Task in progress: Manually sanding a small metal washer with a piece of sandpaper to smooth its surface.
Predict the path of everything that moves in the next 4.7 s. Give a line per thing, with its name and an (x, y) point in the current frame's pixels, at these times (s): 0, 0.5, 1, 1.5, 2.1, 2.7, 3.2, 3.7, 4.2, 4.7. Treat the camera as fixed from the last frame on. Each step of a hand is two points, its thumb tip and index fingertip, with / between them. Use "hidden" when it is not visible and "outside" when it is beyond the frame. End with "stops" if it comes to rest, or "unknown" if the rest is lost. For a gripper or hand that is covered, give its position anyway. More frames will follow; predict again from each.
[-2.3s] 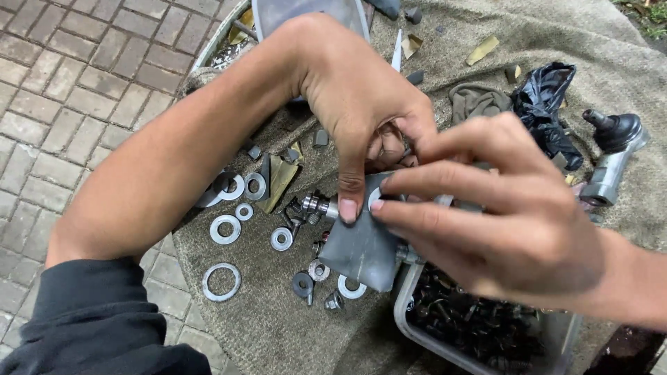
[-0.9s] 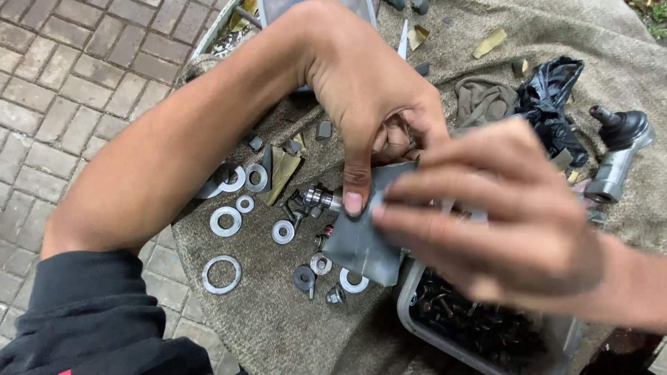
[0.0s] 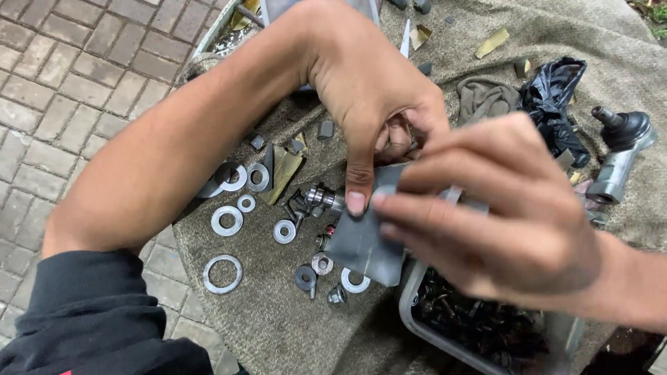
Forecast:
small flat metal washer: (386, 202) (372, 239) (376, 211) (378, 204) (384, 192) (381, 209) (390, 189) (377, 232) (385, 201) (388, 207)
left hand: (360, 214)/(387, 183) (359, 216)/(401, 198) (359, 215)/(395, 186) (361, 215)/(384, 179) (362, 216)/(379, 165) (361, 214)/(400, 190) (359, 213)/(375, 177) (359, 217)/(399, 197) (362, 214)/(402, 196) (362, 215)/(402, 193)
right hand: (384, 228)/(386, 199) (375, 260)/(368, 241) (375, 241)/(370, 217) (408, 240)/(375, 209) (402, 211)/(379, 193) (412, 231)/(375, 206) (391, 215)/(384, 196) (402, 270)/(371, 240) (408, 243)/(390, 207) (397, 235)/(384, 212)

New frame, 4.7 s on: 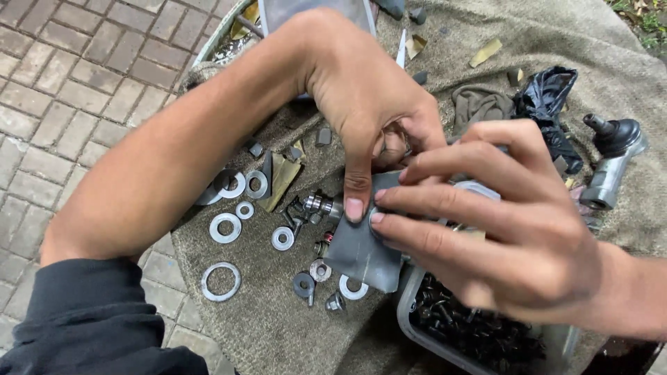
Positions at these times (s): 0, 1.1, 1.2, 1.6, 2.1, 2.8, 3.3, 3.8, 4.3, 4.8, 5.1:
small flat metal washer: (385, 214) (384, 238) (394, 197) (394, 231) (393, 213) (389, 216) (389, 212) (383, 243) (392, 195) (384, 218) (390, 199)
left hand: (360, 222)/(399, 200) (357, 219)/(397, 205) (361, 221)/(385, 184) (360, 223)/(395, 199) (361, 221)/(386, 193) (361, 222)/(388, 199) (356, 219)/(380, 188) (358, 223)/(397, 208) (358, 219)/(390, 204) (356, 219)/(394, 209) (359, 222)/(388, 196)
right hand: (394, 241)/(381, 219) (381, 267)/(382, 245) (384, 215)/(394, 194) (392, 241)/(389, 227) (389, 237)/(387, 220) (386, 251)/(385, 228) (376, 252)/(382, 221) (410, 269)/(373, 254) (391, 224)/(387, 204) (368, 257)/(381, 229) (375, 249)/(381, 220)

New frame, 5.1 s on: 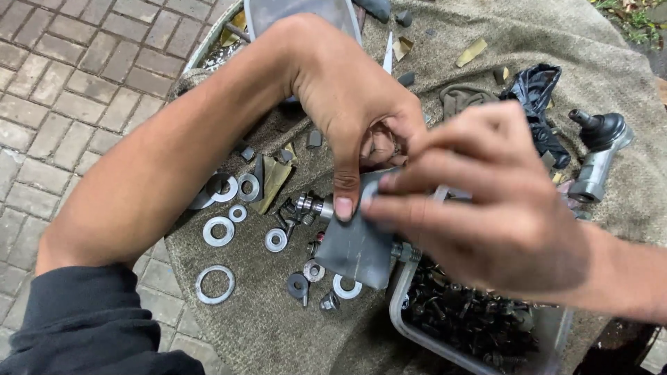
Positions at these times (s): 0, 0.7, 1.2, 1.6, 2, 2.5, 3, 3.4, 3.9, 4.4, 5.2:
small flat metal washer: (376, 196) (370, 214) (369, 212) (362, 242) (368, 228) (374, 223) (380, 199) (377, 227) (375, 204) (369, 232) (366, 234)
left hand: (348, 219)/(376, 193) (349, 220)/(380, 197) (349, 220)/(374, 206) (349, 218)/(383, 198) (347, 219)/(394, 209) (344, 219)/(394, 209) (344, 216)/(382, 208) (343, 219)/(393, 214) (348, 220)/(375, 197) (350, 222)/(386, 207) (348, 221)/(388, 208)
right hand: (364, 246)/(368, 217) (379, 242)/(367, 225) (398, 217)/(366, 218) (396, 270)/(362, 238) (374, 268)/(367, 241) (369, 270)/(366, 234) (384, 228)/(379, 214) (380, 257)/(369, 246) (384, 231)/(376, 220) (416, 265)/(369, 243) (361, 261)/(370, 233)

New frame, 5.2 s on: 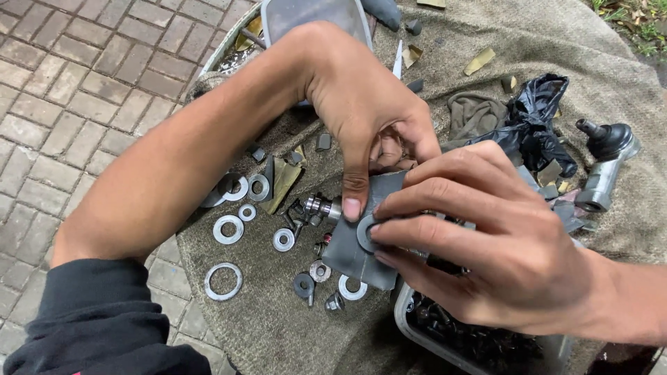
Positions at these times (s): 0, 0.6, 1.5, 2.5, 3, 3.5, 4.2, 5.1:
small flat metal washer: (373, 233) (376, 239) (375, 214) (379, 212) (389, 229) (390, 228) (386, 223) (385, 200)
left hand: (356, 220)/(395, 209) (355, 220)/(392, 203) (355, 219)/(391, 202) (356, 218)/(393, 208) (354, 218)/(386, 203) (369, 219)/(442, 175) (409, 247)/(413, 218) (387, 190)/(393, 160)
right hand: (369, 259)/(378, 231) (370, 273)/(371, 245) (380, 246)/(374, 230) (385, 242)/(373, 221) (400, 233)/(394, 214) (481, 179)/(467, 170) (439, 186)/(440, 179) (423, 220)/(416, 192)

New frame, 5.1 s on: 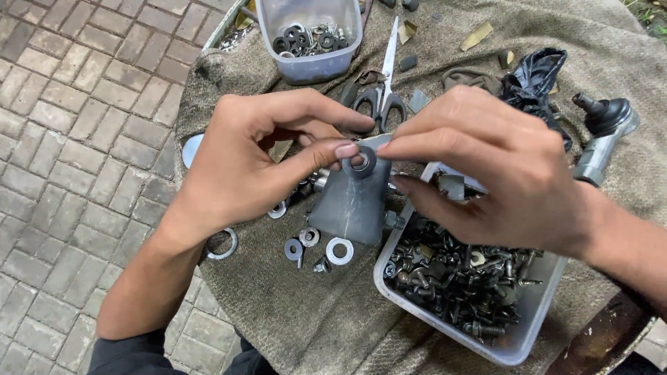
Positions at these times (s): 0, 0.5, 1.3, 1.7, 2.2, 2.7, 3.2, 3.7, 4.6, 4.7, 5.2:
small flat metal washer: (360, 161) (365, 174) (351, 172) (349, 205) (358, 178) (361, 164) (356, 167) (360, 162) (348, 202) (357, 176) (357, 188)
left hand: (358, 149)/(366, 122) (357, 142)/(391, 116) (357, 166)/(384, 146) (354, 161)/(380, 150) (361, 149)/(393, 146) (369, 144)/(387, 146) (369, 147)/(382, 147) (373, 148)/(377, 145) stops
right hand: (395, 180)/(385, 151) (376, 188)/(366, 168) (369, 207)/(347, 186) (368, 264)/(351, 210) (366, 259)/(354, 192) (370, 245)/(354, 177) (374, 240)/(352, 181) (386, 212)/(358, 172) (380, 258)/(346, 216) (389, 233)/(353, 193) (389, 241)/(353, 206)

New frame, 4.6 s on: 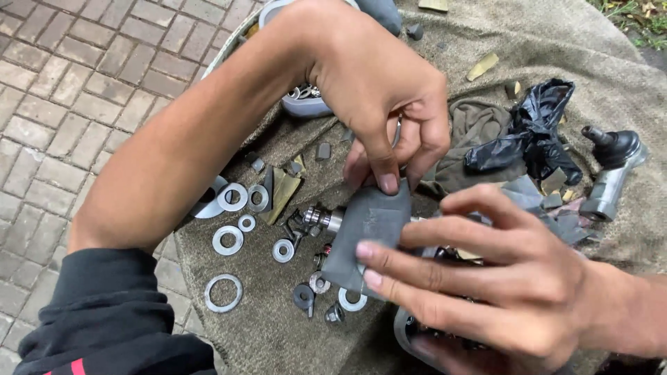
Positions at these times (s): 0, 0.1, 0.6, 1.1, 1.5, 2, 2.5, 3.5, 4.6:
small flat metal washer: (373, 266) (380, 234) (380, 247) (382, 245) (388, 215) (384, 215) (384, 224) (372, 260) (380, 227)
right hand: (416, 337)/(372, 283) (420, 301)/(376, 253) (421, 312)/(377, 267) (411, 329)/(380, 263) (412, 337)/(377, 226) (423, 337)/(375, 232) (428, 341)/(375, 239) (417, 371)/(369, 281) (421, 313)/(372, 244)

